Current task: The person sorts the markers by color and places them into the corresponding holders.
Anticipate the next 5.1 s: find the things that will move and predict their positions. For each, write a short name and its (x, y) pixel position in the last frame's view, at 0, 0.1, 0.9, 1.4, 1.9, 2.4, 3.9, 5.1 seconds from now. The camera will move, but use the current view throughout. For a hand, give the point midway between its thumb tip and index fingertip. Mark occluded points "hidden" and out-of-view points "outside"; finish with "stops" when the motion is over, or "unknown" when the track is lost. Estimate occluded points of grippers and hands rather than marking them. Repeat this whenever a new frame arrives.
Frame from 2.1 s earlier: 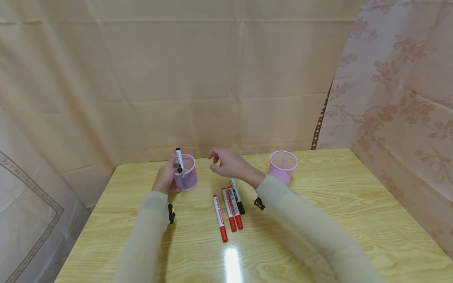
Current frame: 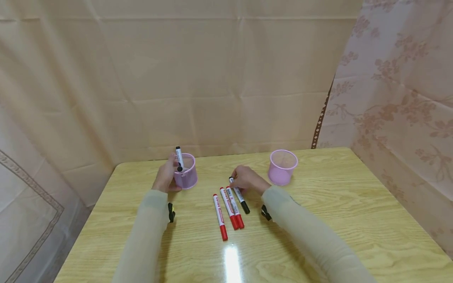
white marker with black cap: (239, 196) (239, 196) (240, 196) (240, 195) (238, 189) (232, 185) (212, 171) (194, 147)
right hand: (232, 184) (232, 184) (232, 184) (232, 183) (230, 176) (224, 173) (204, 156) (199, 132)

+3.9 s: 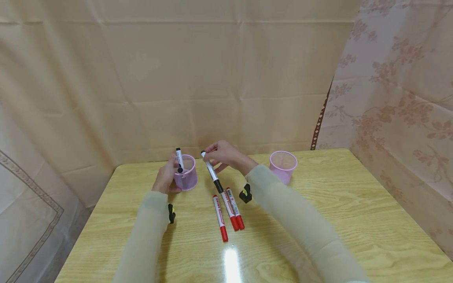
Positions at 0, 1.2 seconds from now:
white marker with black cap: (212, 171) (195, 148)
right hand: (204, 158) (199, 133)

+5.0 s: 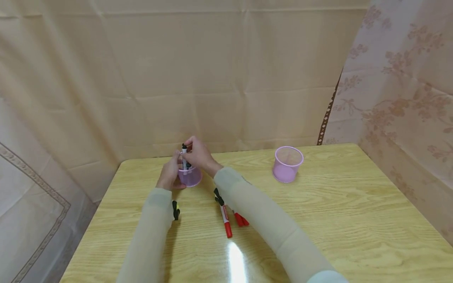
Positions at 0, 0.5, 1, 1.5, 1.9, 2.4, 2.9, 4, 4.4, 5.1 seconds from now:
left hand: (181, 156) (181, 157) (181, 156) (181, 156) (181, 156) (181, 156) (181, 157) (175, 148) (177, 134) (204, 129)
right hand: (184, 150) (185, 151) (191, 148) (196, 156) (196, 157) (196, 157) (196, 158) (199, 154) (208, 149) (241, 136)

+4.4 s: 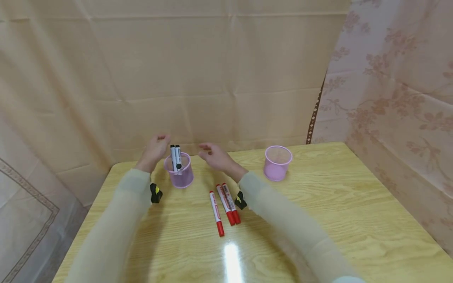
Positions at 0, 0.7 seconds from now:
left hand: (169, 136) (195, 130)
right hand: (200, 149) (232, 136)

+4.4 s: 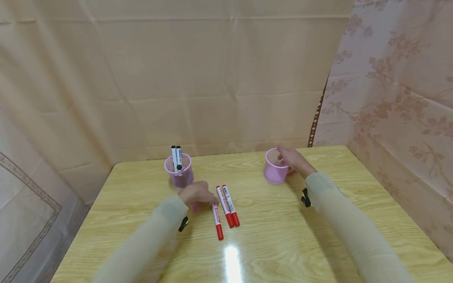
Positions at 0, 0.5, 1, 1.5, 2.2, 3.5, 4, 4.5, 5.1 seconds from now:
white marker with red cap: (217, 216) (202, 212) (202, 211) (202, 211) (202, 212) (201, 212) (202, 204) (214, 190) (229, 178)
left hand: (213, 200) (210, 198) (210, 199) (210, 199) (210, 200) (210, 198) (213, 189) (225, 177) (235, 165)

